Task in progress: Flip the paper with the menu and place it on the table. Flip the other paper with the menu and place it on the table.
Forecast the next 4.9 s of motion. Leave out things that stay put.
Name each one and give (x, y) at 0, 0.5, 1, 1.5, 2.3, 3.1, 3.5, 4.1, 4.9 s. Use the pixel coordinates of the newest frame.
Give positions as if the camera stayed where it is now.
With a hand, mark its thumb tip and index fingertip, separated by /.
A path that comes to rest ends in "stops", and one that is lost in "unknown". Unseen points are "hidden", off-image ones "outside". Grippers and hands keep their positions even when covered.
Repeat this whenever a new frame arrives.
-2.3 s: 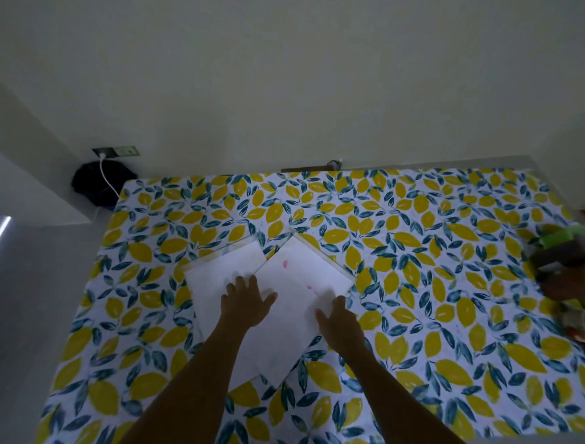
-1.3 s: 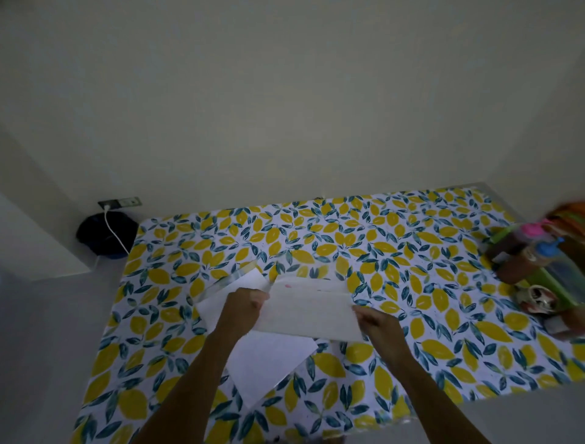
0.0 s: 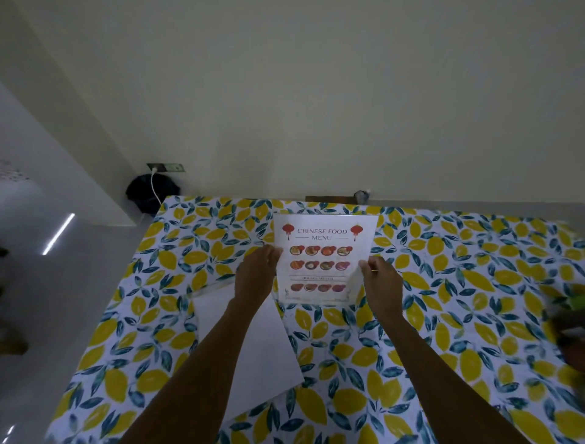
Thai food menu with dish photos: (247, 344) (247, 344) (224, 346) (200, 332) (202, 274) (220, 260) stops
left hand: (280, 249)/(277, 258) (236, 317)/(214, 313) (194, 345)/(190, 334) (156, 326)/(166, 314) (160, 269)/(154, 284) (177, 259)/(172, 269) (178, 256)/(171, 267) (179, 261)/(172, 261) (272, 294)/(266, 296)
right hand: (365, 263)/(365, 269) (312, 334)/(324, 321) (271, 347)/(276, 339) (254, 335)/(246, 324) (247, 273)/(249, 284) (263, 264)/(263, 264) (265, 262)/(264, 266) (269, 275)/(271, 277) (352, 303)/(356, 304)

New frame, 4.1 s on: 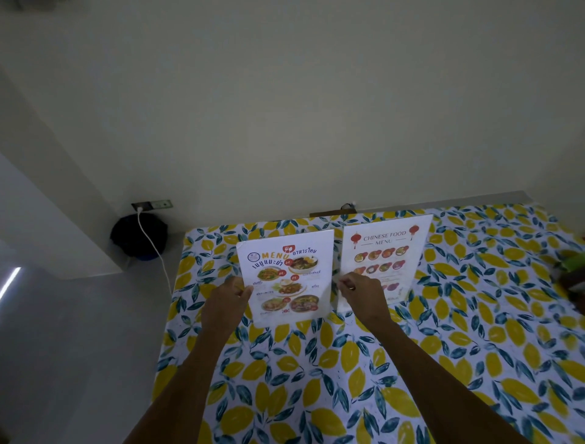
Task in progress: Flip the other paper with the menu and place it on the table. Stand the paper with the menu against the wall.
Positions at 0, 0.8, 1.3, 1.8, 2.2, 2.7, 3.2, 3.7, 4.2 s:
Chinese food menu with red lanterns: (381, 262) (381, 262) (385, 261) (442, 243) (534, 206) outside (581, 165) (580, 165) outside
left hand: (252, 286)/(241, 288) (349, 300)/(339, 304) (350, 285)/(346, 293) (398, 260)/(393, 262) (478, 222)/(471, 224) (536, 189)/(526, 193) (528, 187)/(521, 190) (521, 190)/(516, 195) (526, 194)/(508, 191)
right hand: (342, 283)/(343, 285) (419, 295)/(421, 296) (412, 273)/(415, 277) (469, 263)/(479, 270) (554, 230)/(563, 236) outside (574, 189)/(580, 193) (569, 192)/(572, 197) (576, 189)/(572, 194)

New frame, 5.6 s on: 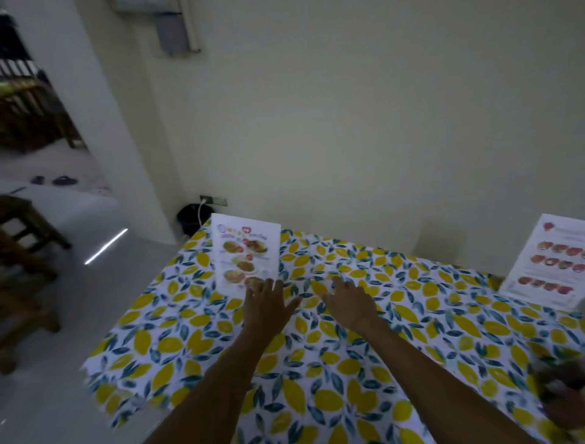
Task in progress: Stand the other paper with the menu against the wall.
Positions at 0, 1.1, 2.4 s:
Thai food menu with dish photos: (246, 257) (240, 239) (225, 192)
left hand: (295, 299)/(274, 285) (221, 252)/(206, 244) (205, 202)/(203, 201)
right hand: (317, 293)/(332, 278) (266, 256)/(272, 260) (244, 211)/(248, 213)

